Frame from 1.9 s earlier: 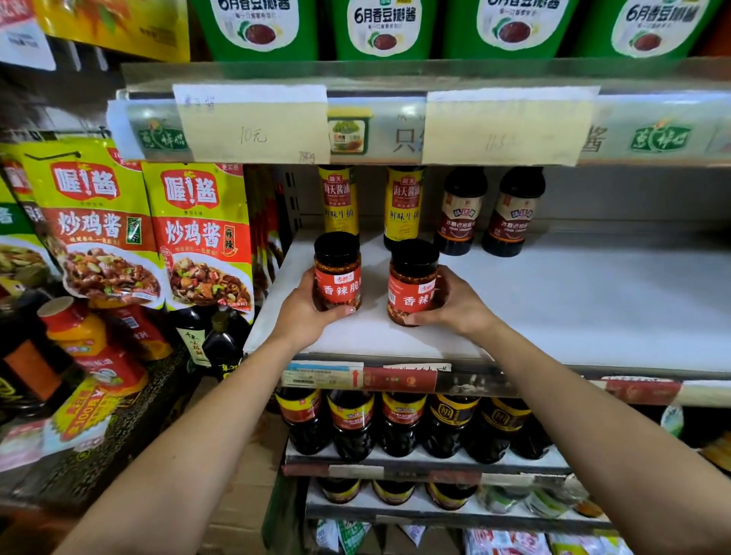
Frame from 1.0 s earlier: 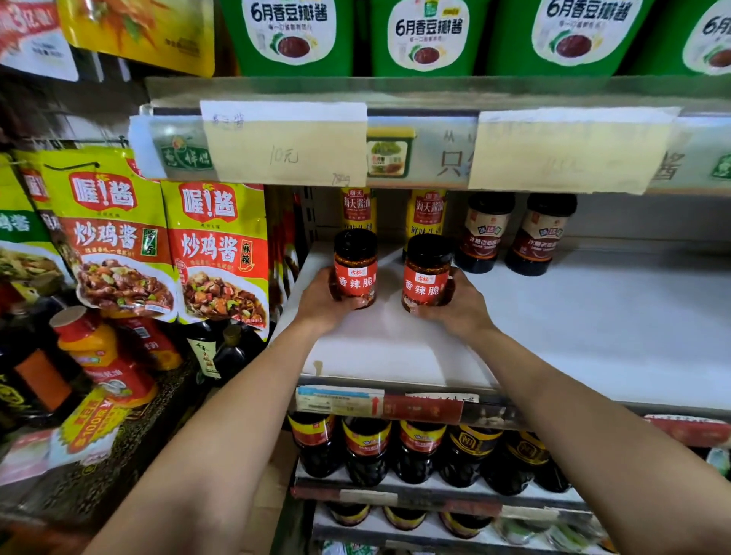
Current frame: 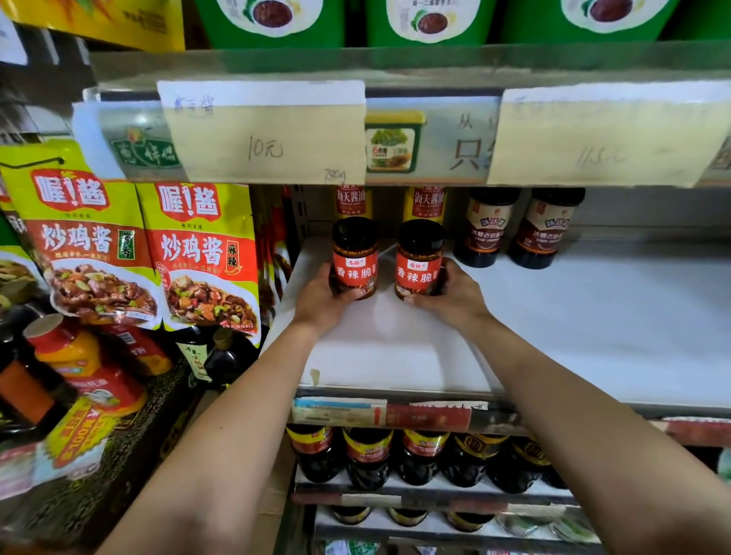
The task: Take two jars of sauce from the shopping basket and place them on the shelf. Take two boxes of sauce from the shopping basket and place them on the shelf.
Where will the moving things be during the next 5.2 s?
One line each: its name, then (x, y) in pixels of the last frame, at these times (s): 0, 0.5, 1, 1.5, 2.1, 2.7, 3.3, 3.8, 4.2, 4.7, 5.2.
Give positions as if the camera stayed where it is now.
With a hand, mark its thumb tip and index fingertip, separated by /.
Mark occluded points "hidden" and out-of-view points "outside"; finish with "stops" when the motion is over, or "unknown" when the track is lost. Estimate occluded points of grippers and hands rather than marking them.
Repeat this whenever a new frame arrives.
left hand: (362, 289)/(341, 262) (360, 291)/(340, 263) (335, 308)/(320, 286) outside unknown
right hand: (402, 298)/(426, 262) (403, 303)/(427, 264) (430, 298)/(455, 261) outside outside outside outside outside outside outside outside

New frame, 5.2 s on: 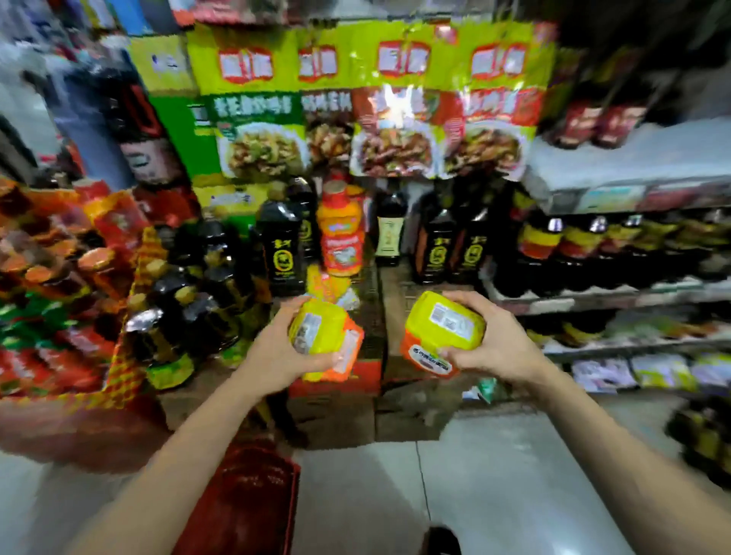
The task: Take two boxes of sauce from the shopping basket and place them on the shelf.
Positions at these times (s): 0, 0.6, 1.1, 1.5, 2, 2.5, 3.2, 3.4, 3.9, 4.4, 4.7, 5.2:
orange sauce box with yellow lid: (327, 339) outside outside outside outside outside outside outside outside outside outside outside
orange sauce box with yellow lid: (441, 333) outside outside outside outside outside outside outside outside outside outside outside
left hand: (340, 361)/(317, 298) outside/(715, 220) outside outside (722, 142)/(695, 108) (730, 133)/(678, 120) (701, 162)/(665, 116) (727, 148)/(701, 120) (713, 159)/(679, 132) (691, 145)/(659, 123) (685, 141)/(651, 121) (680, 140)/(644, 121)
right hand: (439, 358)/(437, 301) outside outside outside outside outside outside outside outside outside outside/(727, 115) outside/(728, 115)

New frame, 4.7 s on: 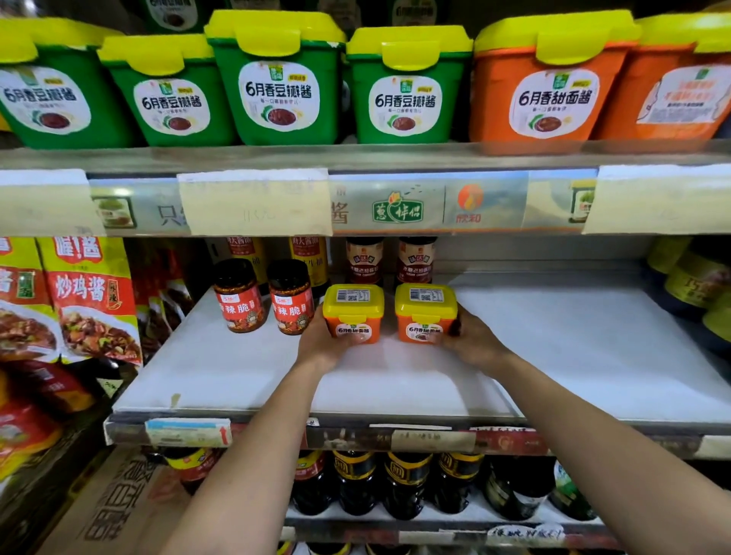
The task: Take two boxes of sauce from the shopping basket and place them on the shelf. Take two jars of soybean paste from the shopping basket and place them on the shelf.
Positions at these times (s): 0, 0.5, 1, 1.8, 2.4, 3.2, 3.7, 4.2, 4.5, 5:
left hand: (366, 334)/(341, 301) (366, 330)/(339, 299) (362, 336)/(339, 305) (73, 544)/(74, 538) unknown
right hand: (424, 337)/(429, 302) (428, 336)/(428, 302) (429, 344)/(427, 306) (268, 426)/(259, 418) outside outside outside outside outside outside

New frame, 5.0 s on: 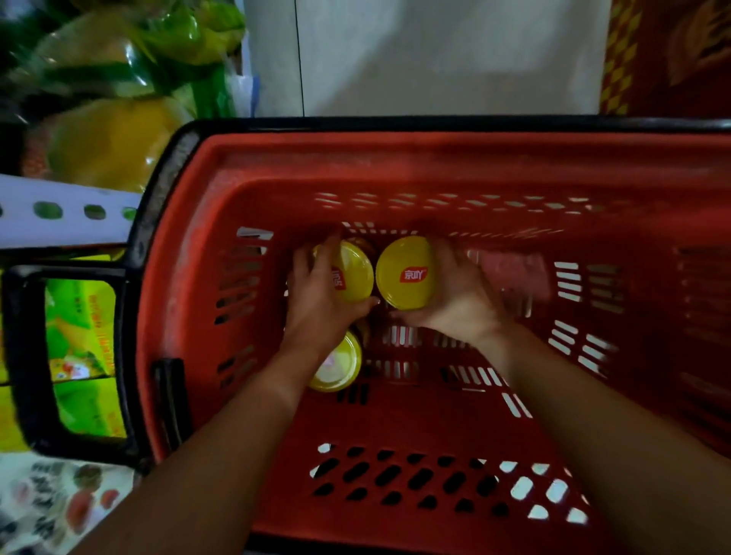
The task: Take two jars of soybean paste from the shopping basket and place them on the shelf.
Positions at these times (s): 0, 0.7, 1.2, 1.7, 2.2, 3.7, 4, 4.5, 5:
soybean paste jar with yellow lid: (345, 274) (367, 383) hidden hidden hidden hidden hidden hidden hidden
soybean paste jar with yellow lid: (408, 274) (671, 428) hidden hidden hidden hidden hidden hidden hidden
left hand: (376, 299)/(336, 228) (450, 482)/(365, 257) unknown
right hand: (395, 314)/(422, 231) (581, 543)/(699, 323) unknown

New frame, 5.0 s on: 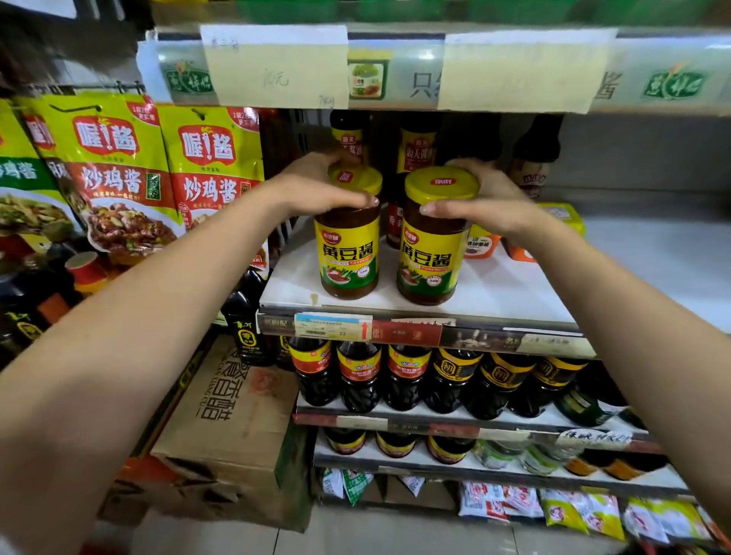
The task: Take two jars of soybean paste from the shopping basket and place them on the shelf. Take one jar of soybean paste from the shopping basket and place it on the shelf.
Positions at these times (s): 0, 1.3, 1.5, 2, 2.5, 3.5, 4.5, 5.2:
soybean paste jar with yellow lid: (435, 236) (437, 237) (436, 236) (435, 236) (435, 234) (421, 255) stops
left hand: (377, 198)/(365, 161) (357, 290)/(327, 234) (357, 288)/(327, 238) (358, 288)/(324, 237) (359, 286)/(325, 236) outside outside outside
right hand: (422, 206)/(435, 166) (409, 296)/(438, 244) (408, 296)/(437, 243) (409, 295)/(437, 241) (408, 294)/(438, 240) (244, 551)/(242, 524) outside outside

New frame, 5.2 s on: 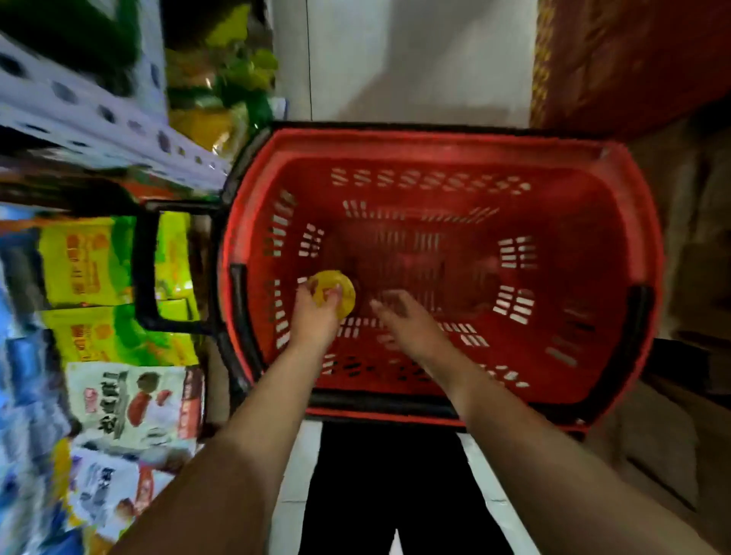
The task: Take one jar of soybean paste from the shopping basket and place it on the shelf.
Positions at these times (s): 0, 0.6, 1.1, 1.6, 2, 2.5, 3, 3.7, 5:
soybean paste jar with yellow lid: (333, 294) (343, 294) (340, 298) (395, 293) hidden hidden hidden hidden hidden
left hand: (338, 288)/(327, 283) (327, 268)/(324, 269) (336, 277)/(330, 270) (388, 245)/(377, 224) unknown
right hand: (368, 303)/(373, 297) (348, 277)/(343, 269) (343, 278)/(342, 267) (422, 259)/(420, 207) unknown

